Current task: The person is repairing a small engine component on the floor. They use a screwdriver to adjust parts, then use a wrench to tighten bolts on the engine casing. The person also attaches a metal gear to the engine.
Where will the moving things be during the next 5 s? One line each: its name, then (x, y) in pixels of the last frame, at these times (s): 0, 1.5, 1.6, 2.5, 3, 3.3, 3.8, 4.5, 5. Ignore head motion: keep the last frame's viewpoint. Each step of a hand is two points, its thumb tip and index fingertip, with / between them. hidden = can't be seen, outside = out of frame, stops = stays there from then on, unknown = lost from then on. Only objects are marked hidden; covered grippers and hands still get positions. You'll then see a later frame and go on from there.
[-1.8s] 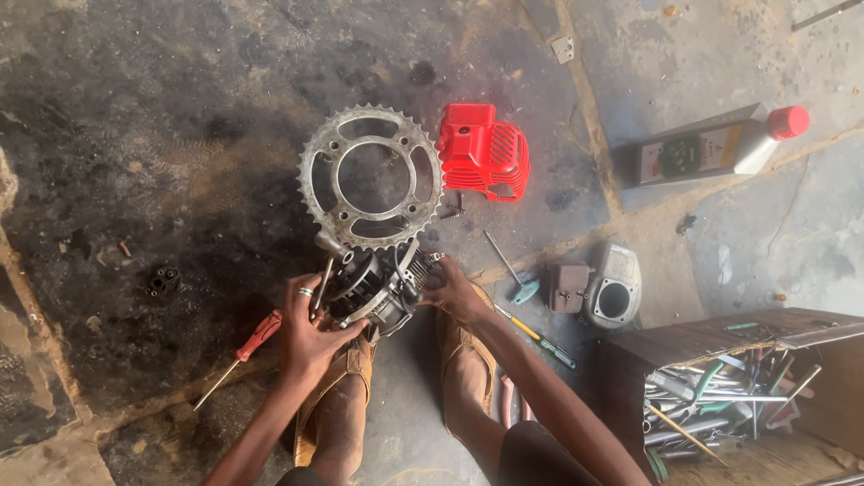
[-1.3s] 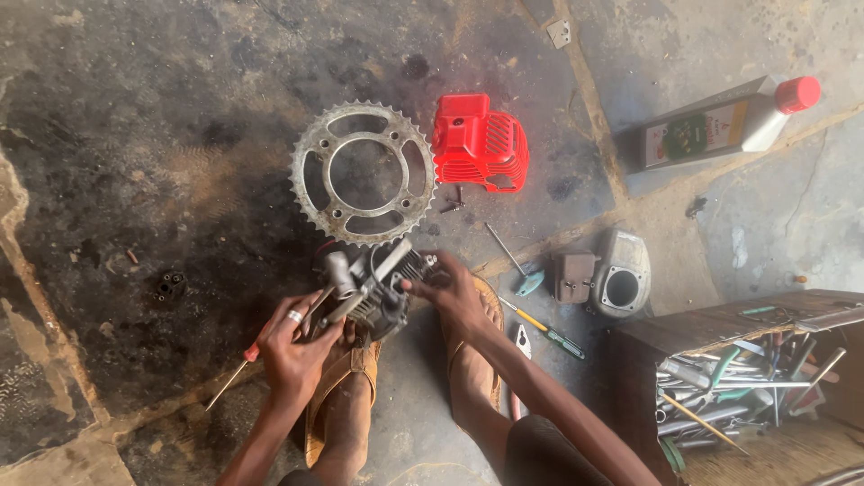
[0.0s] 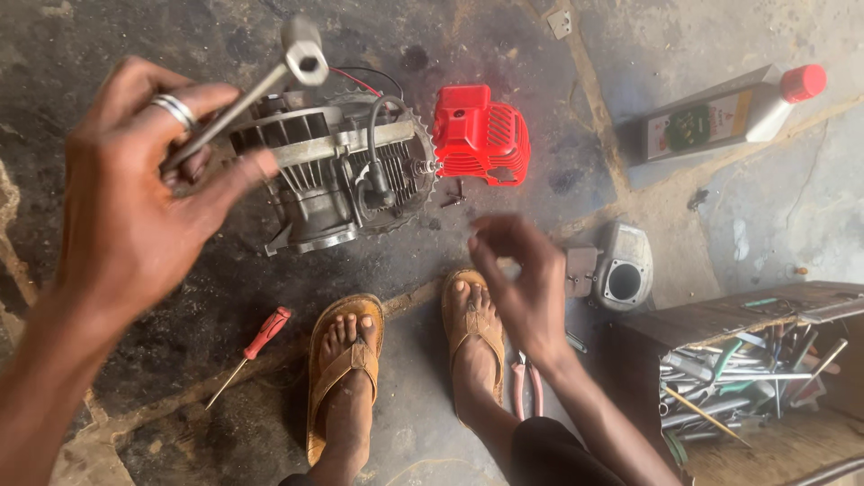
metal socket wrench with long handle: (259, 89) (459, 199) (446, 203) (455, 276) (426, 357) (437, 326) (458, 270) (466, 274) (467, 246)
small metal engine: (331, 173) (331, 173) (341, 182) (345, 231) (353, 262) (362, 280) (374, 267) (369, 273) (378, 256)
left hand: (257, 163)/(239, 104) (381, 146)/(337, 121) (387, 139)/(339, 101) (389, 160)/(334, 125) (397, 164)/(346, 121) (410, 171)/(350, 135) (432, 183)/(362, 155) (394, 192)/(363, 168) (373, 177)/(352, 160)
right hand: (469, 246)/(471, 230) (489, 253)/(471, 251) (473, 261)/(455, 259) (455, 276)/(434, 278) (417, 282)/(392, 285) (418, 275)/(402, 281) (457, 250)/(462, 251) (480, 286)/(491, 241) (475, 266)/(483, 237)

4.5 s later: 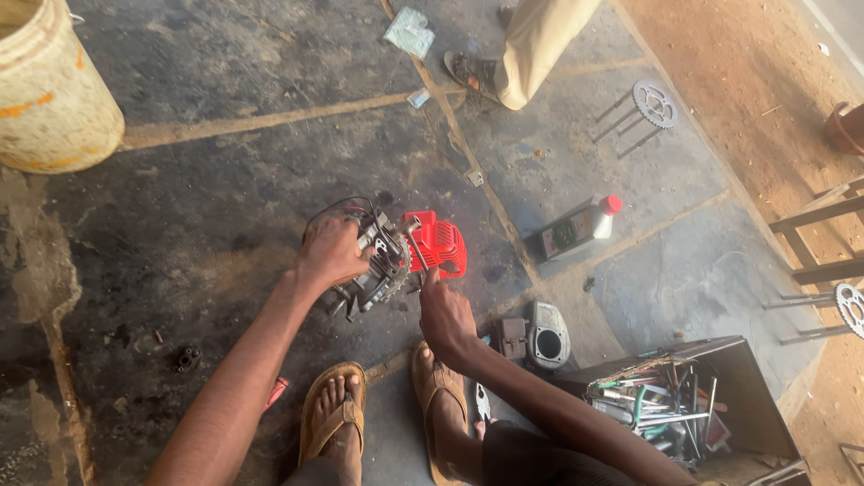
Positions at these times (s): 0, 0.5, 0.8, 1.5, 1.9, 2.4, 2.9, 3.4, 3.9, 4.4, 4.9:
metal socket wrench with long handle: (417, 248) (416, 238) (422, 249) (411, 265) (411, 265) (411, 265) (411, 265) (411, 265) (411, 265) (411, 265) (418, 258)
small metal engine: (367, 263) (364, 254) (366, 249) (364, 253) (368, 260) (363, 265) (362, 251) (366, 253) (359, 265) (349, 280) (355, 270)
pliers with pink handles: (483, 412) (483, 412) (483, 412) (493, 403) (499, 324) (463, 327) (457, 320) (475, 328) (499, 421) stops
left hand: (371, 254)/(350, 242) (358, 245)/(344, 237) (357, 244)/(340, 230) (359, 244)/(343, 227) (364, 242)/(347, 230) (358, 249)/(345, 234) (361, 237)/(346, 224) (358, 238)/(342, 222) (358, 253)/(357, 226) (345, 279)/(360, 247) (342, 267)/(357, 238)
right hand: (435, 309)/(438, 278) (430, 297)/(432, 277) (436, 278)/(430, 277) (514, 433)/(517, 393) (546, 352)/(519, 303) (486, 340)/(490, 312) (503, 293)/(496, 269) (497, 337)/(514, 314) (512, 461)/(521, 444) (479, 359)/(481, 356) (424, 262)/(414, 276)

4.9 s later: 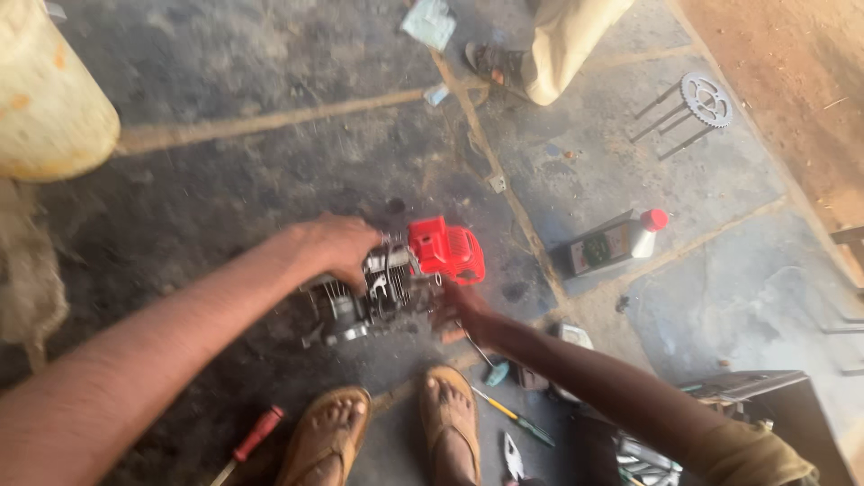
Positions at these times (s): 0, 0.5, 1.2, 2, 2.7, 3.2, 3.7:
metal socket wrench with long handle: (440, 290) (399, 189) (431, 269) (380, 311) (431, 267) (402, 315) (441, 271)
left hand: (353, 288)/(370, 254) (359, 279)/(367, 245) (373, 268)/(372, 231) (372, 272)/(369, 240) (367, 270)/(373, 227) (367, 272)/(370, 234) (370, 270)/(377, 219)
right hand: (442, 277)/(430, 290) (415, 235)/(410, 226) (444, 310)/(443, 307) (425, 290)/(412, 280) (449, 249)/(435, 276) (406, 323)/(397, 316) (446, 288)/(445, 257)

